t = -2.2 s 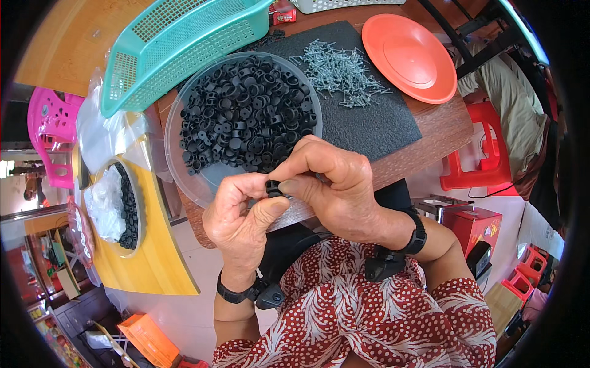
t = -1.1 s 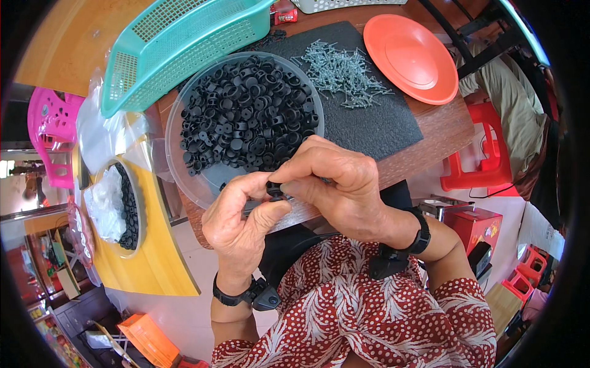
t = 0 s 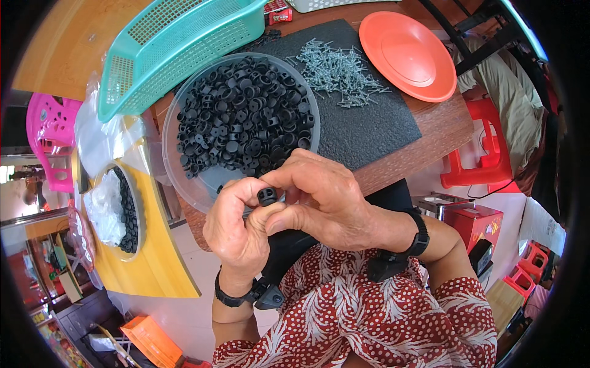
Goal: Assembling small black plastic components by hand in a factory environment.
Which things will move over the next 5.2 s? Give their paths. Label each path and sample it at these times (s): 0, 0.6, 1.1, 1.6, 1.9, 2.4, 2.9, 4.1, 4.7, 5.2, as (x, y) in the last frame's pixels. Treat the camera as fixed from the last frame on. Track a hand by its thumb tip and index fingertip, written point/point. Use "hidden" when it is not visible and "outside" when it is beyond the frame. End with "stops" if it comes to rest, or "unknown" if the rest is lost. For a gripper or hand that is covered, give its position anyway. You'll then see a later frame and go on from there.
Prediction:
small black plastic wheel: hidden hidden hidden hidden hidden (235, 194) (245, 194) (266, 187) (268, 194) (271, 197)
small metal pin: hidden hidden hidden hidden hidden hidden hidden (287, 184) (275, 196) (277, 197)
left hand: (285, 202)/(259, 188) (251, 205)/(263, 187) (237, 199)/(228, 185) (251, 194)/(246, 190) (245, 194)/(240, 192) (234, 198)/(223, 194) (241, 198)/(237, 185) (264, 191)/(259, 170) (267, 201)/(260, 183) (274, 204)/(264, 187)
right hand: (270, 229)/(264, 181) (271, 207)/(260, 187) outside (361, 55)/(359, 49) (373, 109)/(372, 103) (362, 114)/(360, 111) (354, 123)/(353, 117) (305, 188)/(303, 178) (289, 196)/(291, 188) (285, 198)/(284, 188)

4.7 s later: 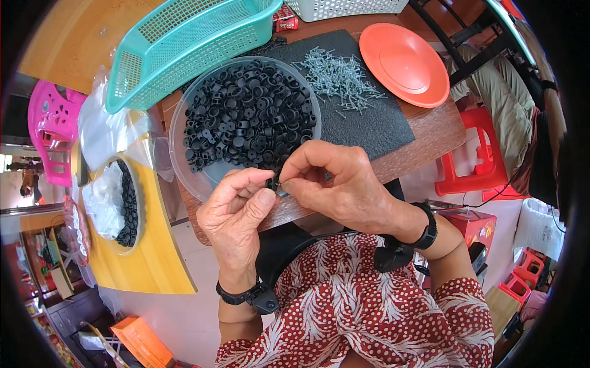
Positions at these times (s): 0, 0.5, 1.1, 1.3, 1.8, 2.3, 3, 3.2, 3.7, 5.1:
small black plastic wheel: (272, 184) (275, 187) (247, 189) (249, 189) (245, 188) (235, 194) (238, 195) (240, 195) (245, 183) (249, 184)
small metal pin: (279, 185) (280, 187) (256, 185) (258, 185) (254, 183) (243, 188) (245, 191) (248, 191) (254, 179) (258, 179)
left hand: (271, 190)/(264, 173) (277, 193)/(268, 178) (249, 196)/(237, 181) (249, 196)/(238, 181) (245, 195)/(235, 181) (233, 200)/(224, 187) (235, 201)/(227, 188) (237, 200)/(229, 188) (245, 190)/(235, 176) (248, 195)/(238, 178)
right hand: (293, 185)/(294, 178) (289, 187)/(287, 178) (308, 152)/(303, 147) (296, 158)/(291, 151) (296, 161)/(287, 154) (306, 155)/(298, 152) (295, 183)/(292, 174) (292, 175)/(291, 166) (271, 181)/(267, 173) (283, 188)/(279, 172)

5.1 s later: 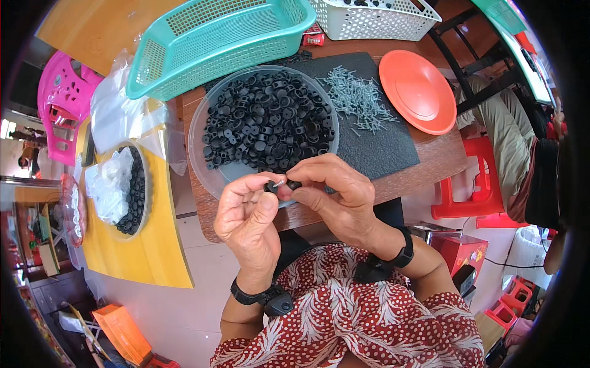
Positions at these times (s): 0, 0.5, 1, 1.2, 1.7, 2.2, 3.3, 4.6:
small black plastic wheel: (271, 187) (287, 187) (290, 189) (291, 190) (292, 190) (294, 190) (296, 192) (305, 195)
small metal pin: (280, 183) (297, 185) (298, 187) (297, 188) hidden hidden hidden hidden
black plastic wheel housing: (293, 184) (307, 180) (304, 180) (303, 181) (302, 182) (297, 185) (297, 189) (305, 193)
left hand: (270, 197)/(260, 180) (287, 197)/(275, 180) (294, 198)/(278, 181) (296, 197)/(281, 183) (297, 198)/(284, 184) (302, 197)/(286, 177) (304, 204)/(289, 178) (314, 202)/(300, 187)
right hand: (300, 194)/(300, 179) (317, 181)/(310, 166) (315, 181)/(304, 167) (312, 182)/(303, 168) (310, 182)/(303, 167) (307, 186)/(301, 172) (310, 189)/(305, 183) (312, 192)/(311, 186)

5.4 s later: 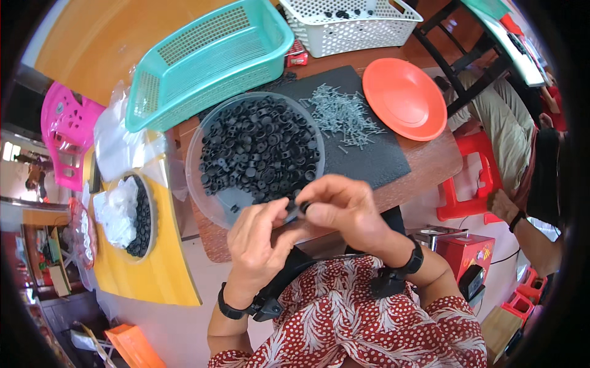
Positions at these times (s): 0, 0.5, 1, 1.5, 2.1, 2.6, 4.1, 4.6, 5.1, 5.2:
small black plastic wheel: hidden hidden hidden hidden (248, 180) (258, 205) hidden hidden (237, 202) (240, 205)
left hand: (292, 225)/(279, 206) (244, 218)/(239, 211) (241, 210)/(235, 202) (237, 197)/(229, 184) (251, 188)/(243, 175) (258, 213)/(253, 194) (215, 206)/(210, 199) (234, 207)/(230, 202) (235, 201)/(235, 192) (238, 206)/(237, 197)
right hand: (310, 211)/(304, 199) (356, 94)/(354, 86) (365, 3)/outside (356, 103)/(354, 95) (356, 168)/(349, 162) (290, 203)/(283, 188) (355, 161)/(346, 156) (351, 157)/(354, 152) (347, 152)/(348, 151) (346, 152)/(347, 151)

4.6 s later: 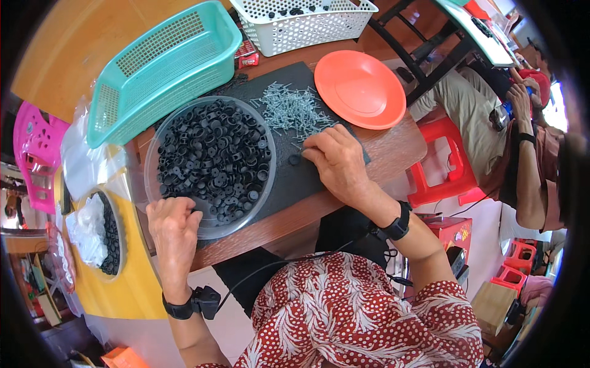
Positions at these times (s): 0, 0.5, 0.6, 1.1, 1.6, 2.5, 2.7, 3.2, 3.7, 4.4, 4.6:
small black plastic wheel: hidden (195, 209) (198, 213) (214, 214) (222, 213) (226, 211) (228, 209) (229, 212) (227, 210) (224, 214) (219, 212)
left hand: (196, 215)/(190, 210) (193, 209)/(193, 200) (195, 214)/(195, 205) (209, 219)/(209, 205) (208, 209)/(221, 202) (216, 208)/(222, 199) (214, 207)/(220, 199) (219, 208)/(224, 199) (219, 211)/(223, 200) (225, 219)/(220, 208) (213, 213)/(214, 203)
right hand: (309, 153)/(311, 149) (305, 149)/(305, 148) (303, 149)/(304, 148) (284, 172)/(285, 168) (246, 212)/(244, 202) (240, 213)/(239, 205) (240, 210)/(237, 200) (243, 209)/(236, 203) (243, 210)/(240, 201) (236, 212)/(237, 203) (265, 192)/(267, 176)

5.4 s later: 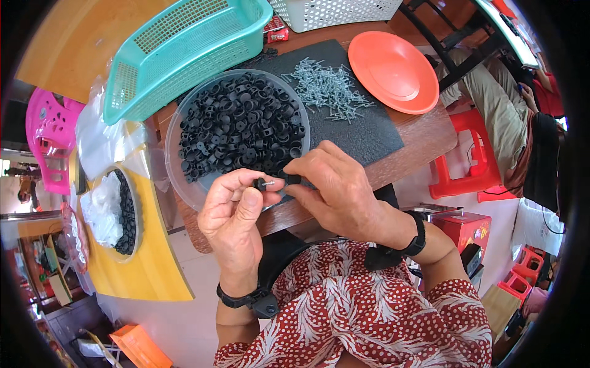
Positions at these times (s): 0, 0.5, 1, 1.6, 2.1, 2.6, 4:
small black plastic wheel: (259, 184) (258, 190) (260, 192) (267, 196) (269, 195) (276, 193) (278, 195)
black plastic wheel housing: (292, 178) (280, 187) (281, 186) (277, 190) stops
small metal pin: (269, 183) (268, 188) (269, 190) (274, 194) hidden hidden hidden
left hand: (255, 189)/(255, 173) (256, 196)/(252, 179) (255, 198)/(252, 182) (265, 202)/(254, 188) (267, 200)/(259, 189) (279, 202)/(264, 180) (283, 204)/(268, 179)
right hand: (299, 187)/(297, 172) (285, 194)/(287, 180) (291, 193)/(286, 174) (290, 194)/(280, 174) (287, 198)/(278, 177) (288, 194)/(277, 178) (289, 195)/(286, 186)

